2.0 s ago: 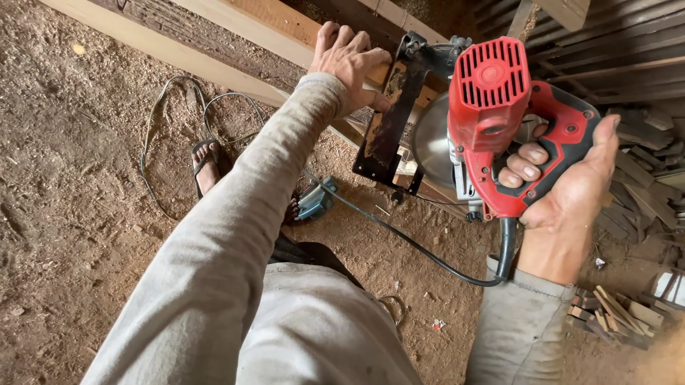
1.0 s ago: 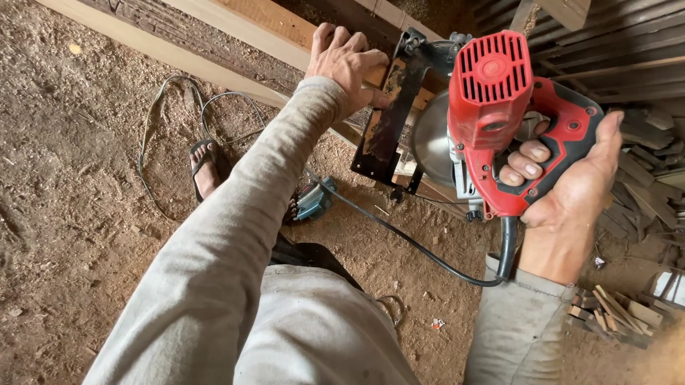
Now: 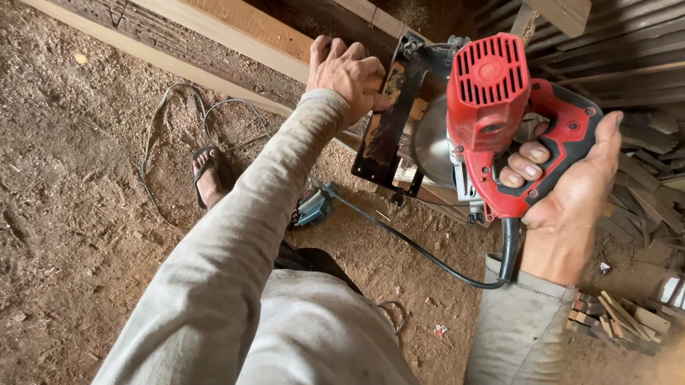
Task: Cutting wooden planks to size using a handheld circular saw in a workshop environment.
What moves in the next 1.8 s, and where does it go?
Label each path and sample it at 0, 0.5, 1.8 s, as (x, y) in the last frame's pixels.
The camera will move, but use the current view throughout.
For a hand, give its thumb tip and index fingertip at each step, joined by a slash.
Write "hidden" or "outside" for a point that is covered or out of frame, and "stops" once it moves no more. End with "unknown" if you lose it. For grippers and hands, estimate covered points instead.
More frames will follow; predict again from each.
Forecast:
red handheld circular saw: (481, 133) (486, 124) (506, 111)
left hand: (393, 104)/(381, 77) (395, 96)/(379, 81) (386, 89)/(365, 75)
right hand: (617, 116)/(544, 134) (628, 101)/(547, 121) (637, 82)/(571, 120)

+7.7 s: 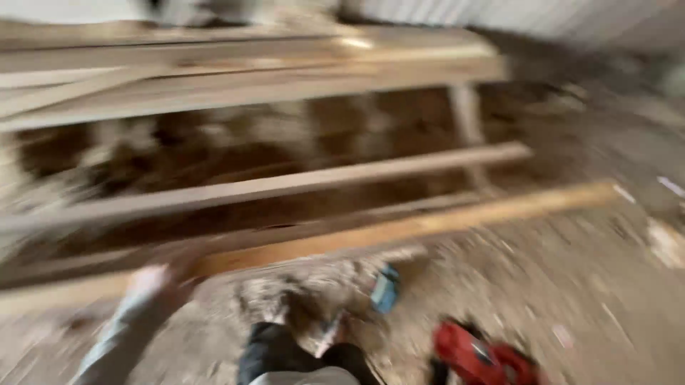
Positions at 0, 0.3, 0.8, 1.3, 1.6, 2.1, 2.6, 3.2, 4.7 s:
red handheld circular saw: (479, 355) (511, 356) (580, 295) (555, 253) (549, 247) (549, 248) (549, 246) (550, 247) (546, 241)
left hand: (206, 277)/(205, 248) (294, 257)/(299, 236) (418, 234)/(416, 211) (437, 238)/(437, 211) (464, 250)/(442, 203) (466, 244)/(443, 203) (464, 238)/(440, 200) (464, 236)/(438, 202) (463, 231)/(441, 203)
right hand: (534, 361)/(504, 350) (580, 363)/(544, 382) (665, 302)/(622, 326) (628, 221)/(586, 243) (626, 214)/(579, 231) (631, 222)/(594, 242) (630, 220)/(595, 239) (631, 223)/(592, 239) (627, 214)/(585, 229)

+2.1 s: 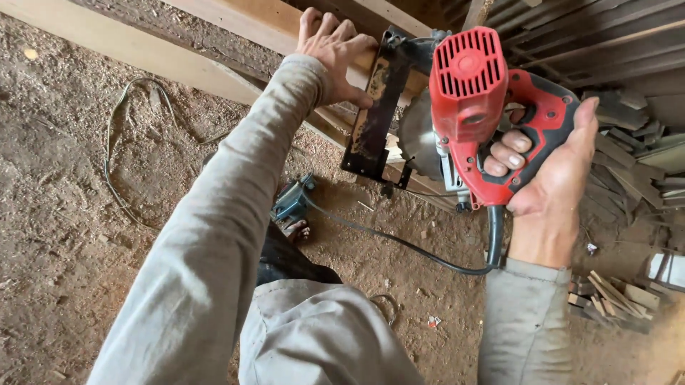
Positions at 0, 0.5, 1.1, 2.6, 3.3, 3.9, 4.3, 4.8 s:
red handheld circular saw: (466, 120) (467, 115) (467, 112) (467, 102) (469, 100) (470, 92) (473, 87) (474, 82)
left hand: (373, 109)/(375, 43) (376, 101)/(373, 37) (376, 98)/(369, 37) (378, 88)/(372, 40) (381, 86)/(373, 43) (384, 78)/(373, 44) (385, 76)/(373, 45) (385, 72)/(372, 46)
right hand: (596, 102)/(527, 127) (598, 94)/(531, 121) (599, 91)/(528, 115) (602, 76)/(527, 100) (602, 74)/(531, 101) (604, 67)/(529, 90) (606, 60)/(531, 88) (608, 58)/(534, 81)

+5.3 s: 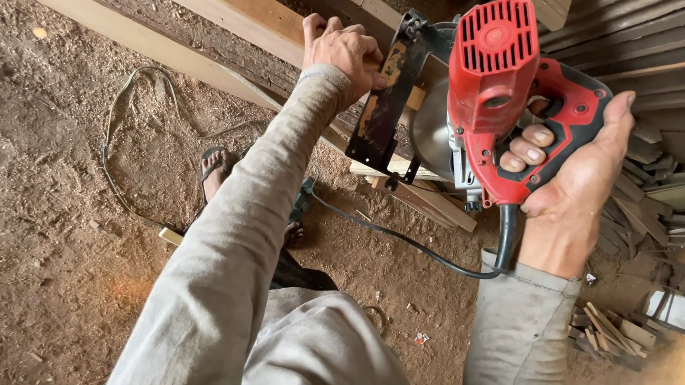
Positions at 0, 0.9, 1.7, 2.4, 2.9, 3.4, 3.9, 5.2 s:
red handheld circular saw: (483, 108) (480, 102) (474, 102) (471, 111) (404, 252) (283, 153) outside outside
left hand: (392, 83)/(377, 66) (390, 75)/(375, 62) (391, 75)/(374, 63) (312, 51)/(308, 30) (321, 68)/(324, 18) outside outside outside
right hand: (633, 97)/(545, 116) (635, 84)/(545, 97) (629, 82)/(539, 109) (624, 91)/(537, 119) (504, 256)/(445, 285) unknown

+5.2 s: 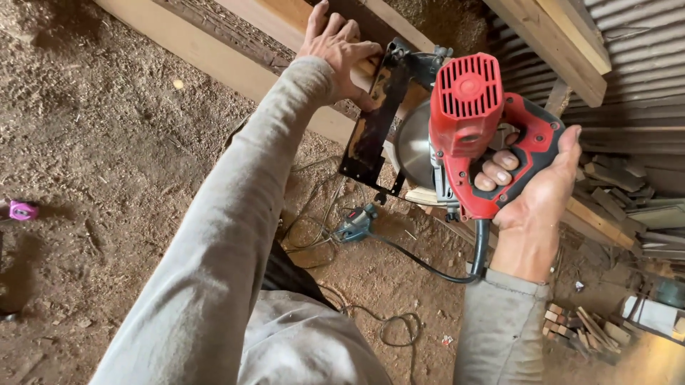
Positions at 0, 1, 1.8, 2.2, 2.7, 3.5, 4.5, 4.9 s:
red handheld circular saw: (460, 137) (460, 130) (462, 123) (463, 120) (465, 116) (470, 106) (477, 88) (474, 87)
left hand: (378, 114)/(383, 46) (375, 105)/(379, 46) (376, 96)/(377, 48) (382, 95)/(378, 49) (383, 91)/(378, 52) (384, 85)/(378, 54) (389, 71)/(375, 56) (386, 66)/(374, 53)
right hand: (576, 129)/(512, 122) (579, 125)/(514, 135) (581, 118)/(516, 129) (580, 114)/(516, 124) (583, 110)/(518, 122) (590, 95)/(526, 113) (601, 72)/(530, 98) (603, 71)/(533, 92)

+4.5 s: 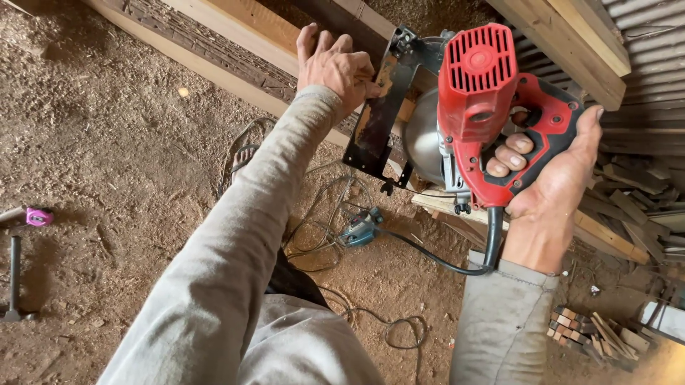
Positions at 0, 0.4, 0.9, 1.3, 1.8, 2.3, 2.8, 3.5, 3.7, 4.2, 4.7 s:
red handheld circular saw: (472, 119) (468, 117) (467, 116) (462, 120) (461, 120) (461, 123) (454, 149) (319, 228) (200, 135) outside outside
left hand: (385, 91)/(371, 76) (381, 86)/(370, 73) (377, 85)/(370, 73) (373, 85)/(368, 76) (375, 88)/(366, 78) (360, 94)/(360, 76) (361, 94)/(360, 72) (253, 53)/(294, 8) outside outside outside
right hand: (601, 109)/(527, 130) (604, 107)/(530, 125) (599, 111)/(527, 114) (599, 110)/(525, 124) (599, 111)/(523, 110) (599, 107)/(525, 116) (578, 137)/(513, 146) (420, 253)/(358, 283) (327, 159)/(254, 173) outside outside

